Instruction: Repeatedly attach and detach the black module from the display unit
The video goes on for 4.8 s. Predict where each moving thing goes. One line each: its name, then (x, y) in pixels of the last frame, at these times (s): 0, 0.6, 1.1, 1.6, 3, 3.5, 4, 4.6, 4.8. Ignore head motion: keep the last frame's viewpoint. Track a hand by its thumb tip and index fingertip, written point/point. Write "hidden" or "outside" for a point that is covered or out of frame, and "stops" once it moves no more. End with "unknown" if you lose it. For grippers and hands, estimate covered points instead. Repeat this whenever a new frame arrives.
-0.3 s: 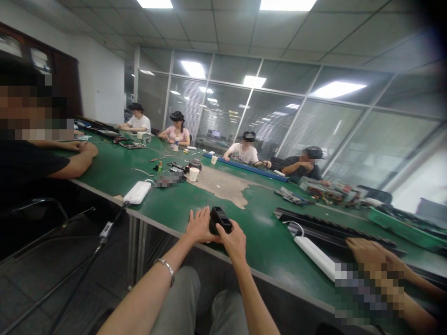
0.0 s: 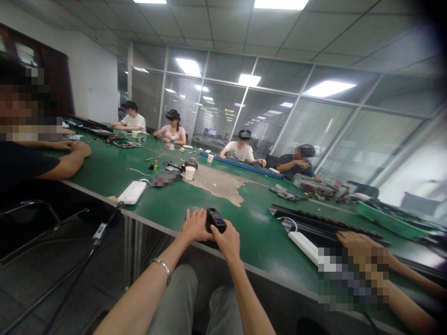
black rectangular module housing: (216, 221) (215, 222) (218, 216) (232, 214) (225, 213) (217, 216) (215, 223) stops
right hand: (215, 225)/(220, 221) (213, 227)/(220, 225) (217, 220)/(223, 216) (232, 219)/(238, 216) (226, 217)/(231, 218) (218, 219)/(224, 220) (214, 229)/(225, 223) (211, 227)/(218, 228) (211, 226)/(218, 227)

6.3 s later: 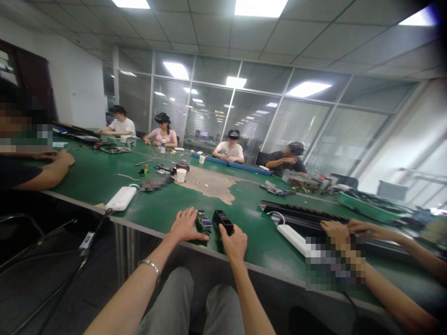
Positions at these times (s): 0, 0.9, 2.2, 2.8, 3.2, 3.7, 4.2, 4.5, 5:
black rectangular module housing: (223, 222) (223, 224) (204, 221) (205, 219) (210, 212) (223, 219) (221, 222) stops
left hand: (207, 239)/(198, 211) (207, 238)/(198, 212) (199, 234)/(195, 209) (203, 236)/(197, 210) (206, 236)/(199, 212) stops
right hand: (223, 225)/(229, 226) (224, 225)/(230, 224) (199, 226)/(216, 220) (205, 222)/(212, 219) (211, 217)/(217, 213) (224, 223)/(229, 221) (218, 228)/(237, 221) (221, 228)/(231, 223) (220, 228)/(228, 225)

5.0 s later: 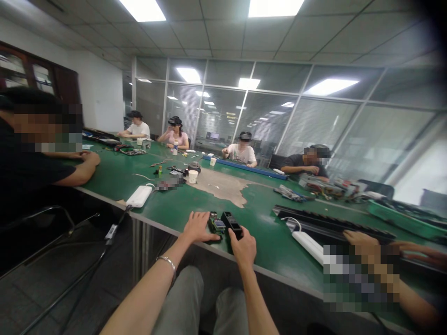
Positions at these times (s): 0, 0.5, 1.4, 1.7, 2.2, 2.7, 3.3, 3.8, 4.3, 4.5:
black rectangular module housing: (231, 224) (229, 218) (217, 222) (217, 223) (218, 224) (217, 224) (218, 223) (220, 219) (221, 217) (223, 214)
left hand: (219, 238)/(211, 213) (218, 239)/(211, 214) (216, 237)/(209, 211) (214, 235)/(210, 213) (213, 238)/(211, 212) (202, 214)/(205, 218) (200, 219)/(204, 208) (203, 219)/(208, 205) (208, 220)/(210, 203) (207, 218)/(208, 200)
right hand: (232, 230)/(240, 227) (232, 222)/(237, 221) (216, 228)/(228, 224) (214, 227)/(230, 222) (216, 227)/(225, 226) (216, 227)/(225, 227) (216, 226)/(224, 224) (218, 225)/(227, 220) (219, 220)/(227, 218) (221, 216)/(229, 215)

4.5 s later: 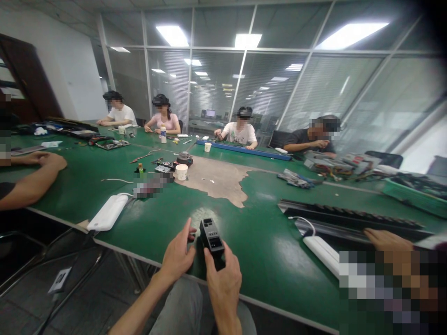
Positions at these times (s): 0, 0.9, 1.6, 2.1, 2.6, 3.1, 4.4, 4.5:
black rectangular module housing: (212, 242) (229, 240) (229, 241) (217, 234) (207, 243) (210, 246) (211, 237) (214, 235)
left hand: (191, 246)/(192, 220) (213, 271)/(197, 220) (213, 267)/(203, 225) (211, 267)/(202, 226) (204, 263)/(198, 225) (205, 265)/(199, 224) (207, 264)/(198, 225) (209, 268)/(198, 225)
right hand: (209, 250)/(221, 240) (228, 248)/(242, 241) (229, 249)/(240, 242) (220, 244)/(230, 239) (206, 250)/(218, 242) (206, 255)/(223, 244) (211, 248)/(223, 241) (214, 246)/(226, 240)

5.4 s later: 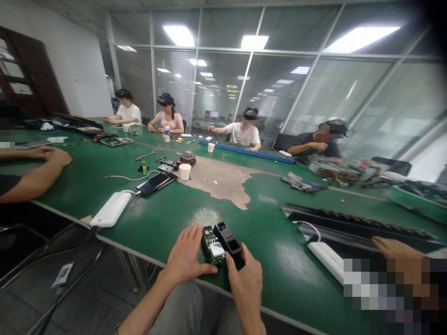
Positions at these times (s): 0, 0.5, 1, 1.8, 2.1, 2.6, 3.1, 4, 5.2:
black rectangular module housing: (229, 244) (228, 242) (227, 241) (229, 243) (229, 243) (225, 235) (209, 240) (210, 243) (219, 231)
right hand: (229, 252)/(242, 245) (230, 252)/(241, 244) (228, 248)/(236, 243) (229, 249)/(237, 244) (227, 249)/(235, 244) (228, 251)/(240, 244) (210, 252)/(224, 244) (207, 251)/(218, 242) (219, 243)/(232, 236)

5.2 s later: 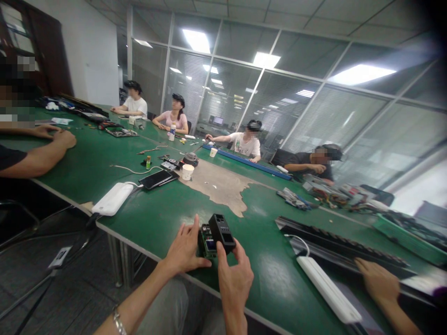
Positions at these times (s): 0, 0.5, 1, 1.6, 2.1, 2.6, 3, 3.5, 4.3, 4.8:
black rectangular module housing: (221, 233) (226, 240) (226, 245) (228, 245) (230, 239) (217, 234) (211, 237) (211, 243) (212, 242) (223, 232)
left hand: (211, 266)/(199, 217) (211, 265)/(199, 217) (213, 265)/(202, 217) (212, 261)/(203, 217) (211, 261)/(204, 218) (210, 259)/(200, 216) (208, 255)/(199, 216) (203, 255)/(202, 217) (205, 253)/(203, 218) (213, 264)/(202, 217)
right hand: (222, 244)/(233, 239) (227, 249)/(238, 246) (225, 255)/(242, 247) (227, 254)/(241, 248) (232, 249)/(240, 247) (217, 243)/(228, 239) (212, 243)/(222, 238) (207, 252)/(225, 243) (209, 248)/(219, 243) (222, 242)/(231, 239)

